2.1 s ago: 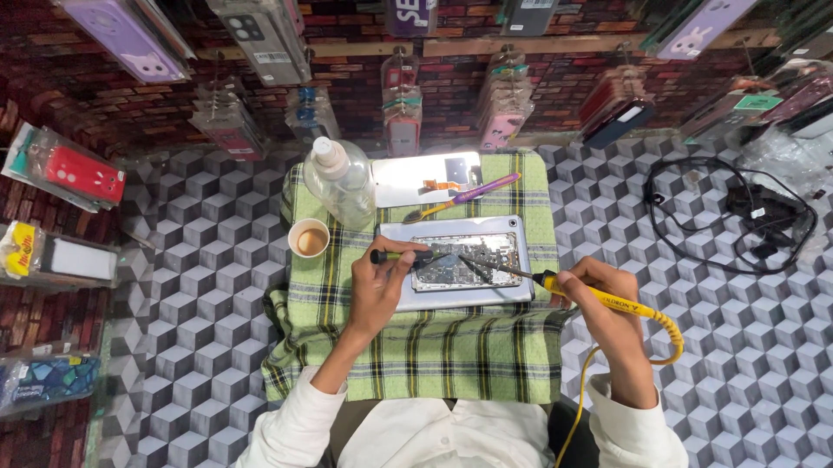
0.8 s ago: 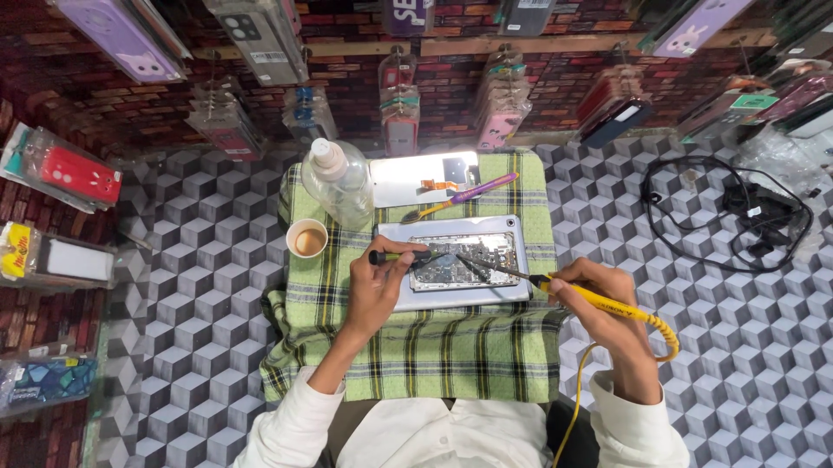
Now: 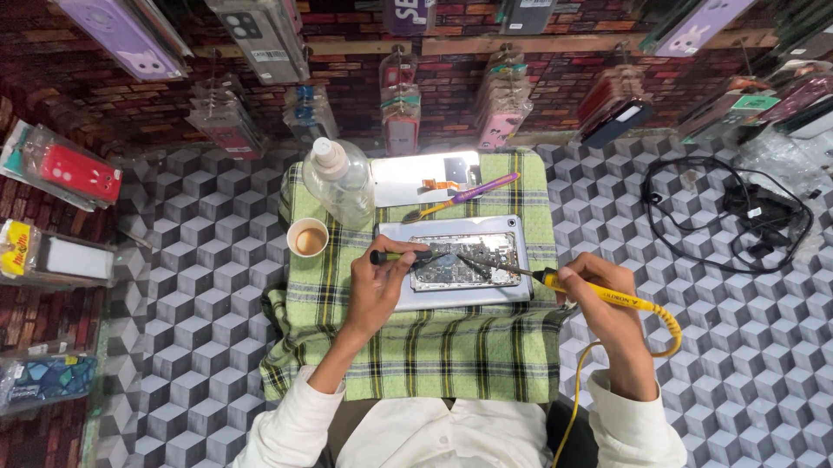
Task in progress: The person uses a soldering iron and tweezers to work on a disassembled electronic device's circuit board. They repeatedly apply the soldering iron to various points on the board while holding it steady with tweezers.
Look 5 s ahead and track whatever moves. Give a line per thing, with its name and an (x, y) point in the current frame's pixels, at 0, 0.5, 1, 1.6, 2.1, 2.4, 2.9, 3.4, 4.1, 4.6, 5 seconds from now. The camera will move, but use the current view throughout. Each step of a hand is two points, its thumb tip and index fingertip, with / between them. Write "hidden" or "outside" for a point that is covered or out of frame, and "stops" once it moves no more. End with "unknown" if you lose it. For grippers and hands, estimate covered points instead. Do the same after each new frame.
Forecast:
right hand: (564, 272)/(561, 287) (554, 286)/(562, 288) (568, 267)/(570, 292) (561, 278)/(560, 289) (566, 266)/(567, 291) (559, 279)/(557, 289) (549, 278)/(549, 287) (556, 289)/(555, 288) (557, 282)/(555, 283) (552, 282)/(550, 290) (550, 283)/(549, 292)

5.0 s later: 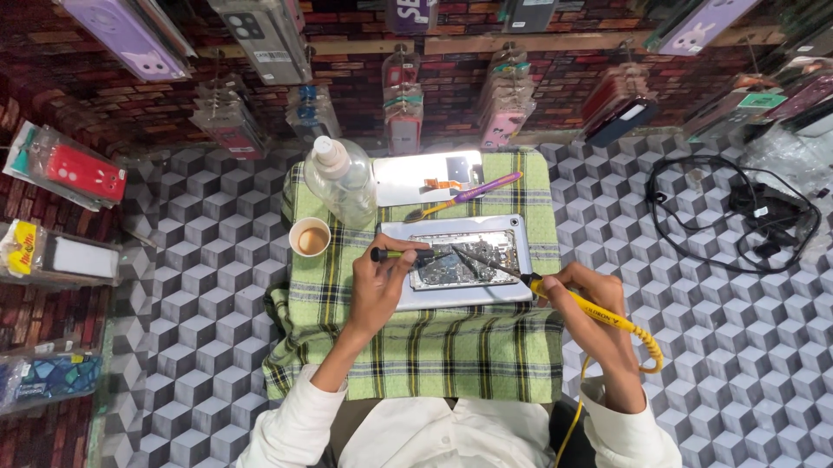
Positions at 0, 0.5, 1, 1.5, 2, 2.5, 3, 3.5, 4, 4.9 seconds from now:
yellow soldering iron: (561, 294) (557, 297) (561, 301) (562, 302) (560, 305) (564, 301) (562, 300) (565, 306) (568, 304) (563, 313)
right hand: (549, 283)/(549, 292) (539, 288)/(542, 288) (544, 294)/(545, 289) (546, 296)/(548, 292) (540, 301)/(547, 294) (551, 288)/(551, 297) (552, 289)/(551, 295) (547, 296)/(552, 291) (549, 292)/(557, 289) (541, 307)/(552, 299)

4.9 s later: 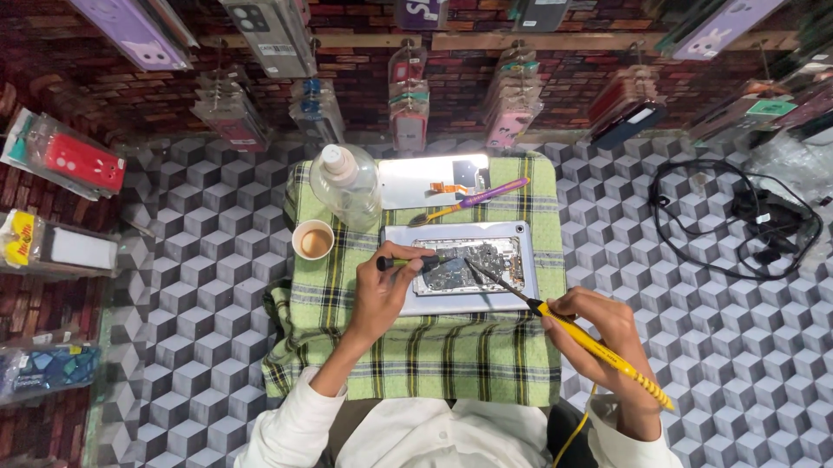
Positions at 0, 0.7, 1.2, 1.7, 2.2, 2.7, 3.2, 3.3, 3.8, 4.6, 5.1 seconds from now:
yellow soldering iron: (569, 329) (568, 333) (565, 334) (566, 322) (577, 306) (580, 301) (578, 304) (579, 303) (581, 301) (572, 319) (564, 328)
right hand: (547, 322)/(559, 314) (548, 326)/(556, 319) (541, 329)/(550, 318) (550, 314)/(557, 315) (567, 297)/(561, 310) (571, 292)/(566, 303) (564, 303)/(564, 297) (565, 300)/(562, 298) (573, 289)/(569, 307) (556, 312)/(555, 310) (542, 320)/(549, 311)

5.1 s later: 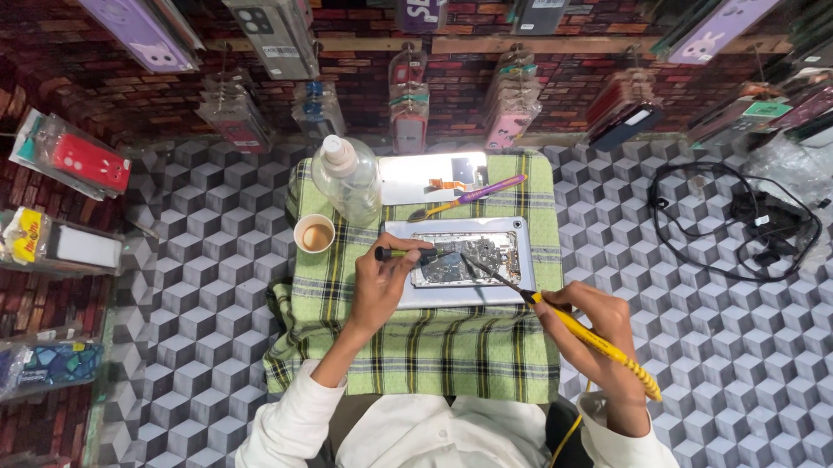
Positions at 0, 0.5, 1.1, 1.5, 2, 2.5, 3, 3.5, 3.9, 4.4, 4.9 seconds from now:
yellow soldering iron: (561, 316) (548, 328) (551, 313) (558, 314) (561, 313) (561, 310) (562, 309) (562, 309) (562, 308) (558, 310) (552, 308)

